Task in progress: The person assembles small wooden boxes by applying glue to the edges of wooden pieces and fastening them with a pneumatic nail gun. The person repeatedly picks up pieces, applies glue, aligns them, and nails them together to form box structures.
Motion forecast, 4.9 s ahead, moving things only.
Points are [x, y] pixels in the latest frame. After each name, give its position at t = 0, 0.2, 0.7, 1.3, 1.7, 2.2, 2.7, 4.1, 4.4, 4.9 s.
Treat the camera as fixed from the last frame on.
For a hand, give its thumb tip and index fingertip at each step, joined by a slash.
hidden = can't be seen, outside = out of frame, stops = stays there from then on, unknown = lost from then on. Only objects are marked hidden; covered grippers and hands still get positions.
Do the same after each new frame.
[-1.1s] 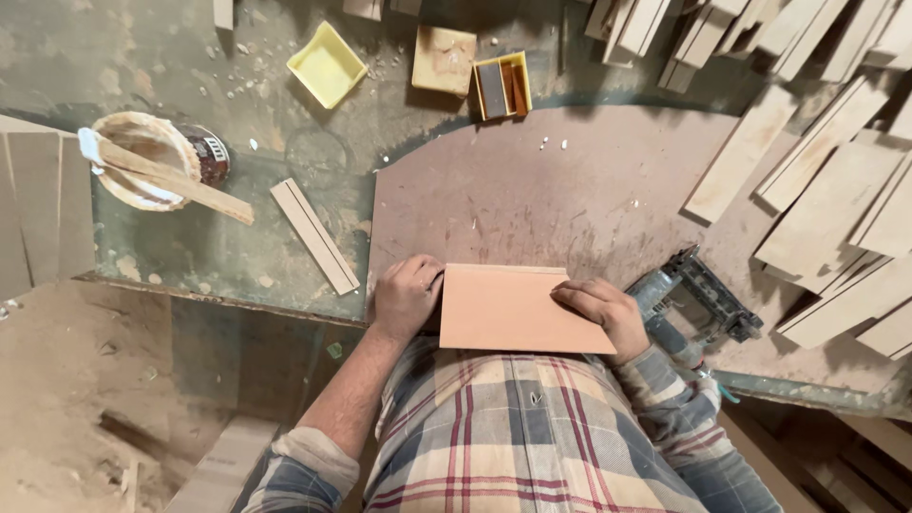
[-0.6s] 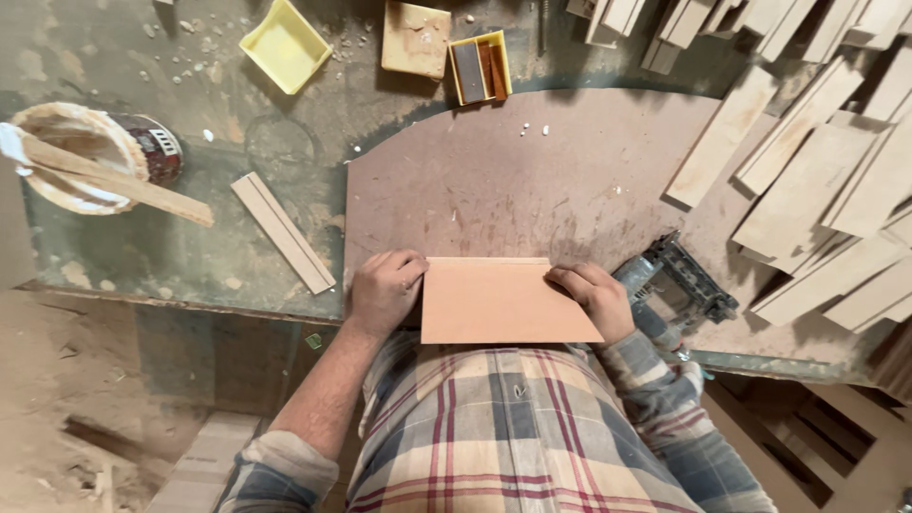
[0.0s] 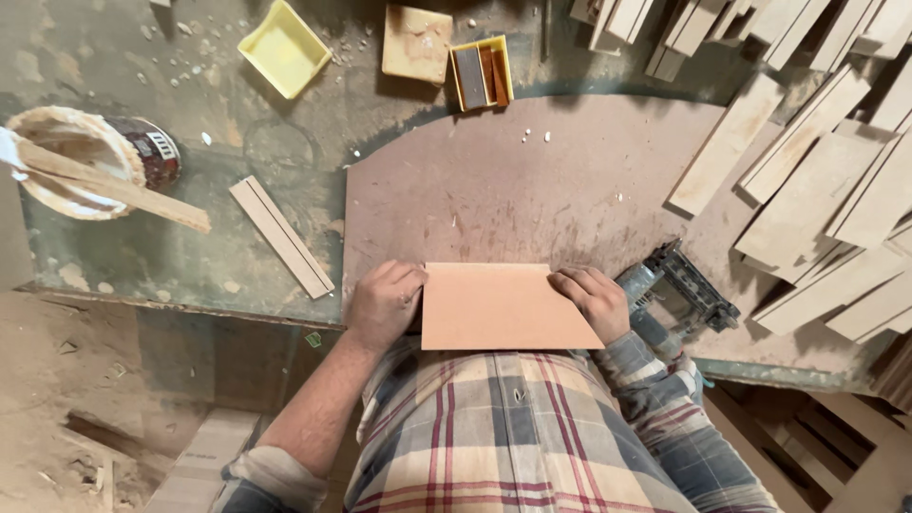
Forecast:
thin tan trapezoid panel: [502, 309] [501, 318] [489, 433] [489, 433] [489, 433] [489, 433] [489, 433] [431, 250] [503, 236] [503, 236]
grooved wooden strip: [281, 238] [281, 238] [265, 212] [628, 466] [658, 422] [535, 417] [534, 365] [522, 276] [526, 290] [548, 289]
short grooved wooden strip: [487, 266] [488, 266] [495, 235] stops
left hand: [419, 280]/[424, 275] [418, 281]/[421, 275] [297, 246]/[274, 239] outside/[563, 512] [539, 495]/[525, 422] [495, 424]/[484, 394] [387, 357]/[356, 315] [410, 300]/[419, 290] [404, 297]/[411, 278] [404, 60]/[387, 26]
right hand: [558, 294]/[553, 271] [560, 298]/[555, 274] [584, 301]/[593, 294] [586, 441]/[621, 372] [653, 438]/[647, 421] outside [546, 409]/[515, 394] [513, 353]/[470, 338] [555, 359]/[567, 324] [660, 302]/[658, 290]

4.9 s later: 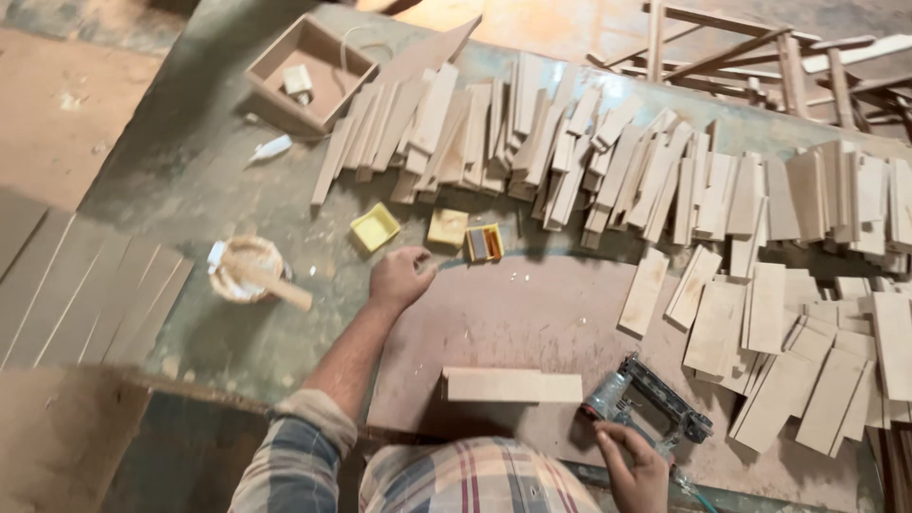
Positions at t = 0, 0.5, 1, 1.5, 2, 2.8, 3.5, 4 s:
wide wooden side piece: hidden [450, 137] [358, 315] hidden hidden [383, 377] [391, 387] [391, 391]
grooved wooden side piece: hidden hidden hidden [798, 204] [783, 213] [594, 419] [571, 394] [562, 401]
left hand: [431, 267]/[425, 255] [450, 179]/[442, 179] [389, 330]/[381, 323] unknown
right hand: [604, 436]/[602, 428] [597, 503]/[600, 502] [692, 389]/[692, 385] [802, 244]/[818, 236] [779, 243]/[786, 241] [575, 417]/[582, 401] [539, 404]/[541, 386] [521, 417]/[521, 410]

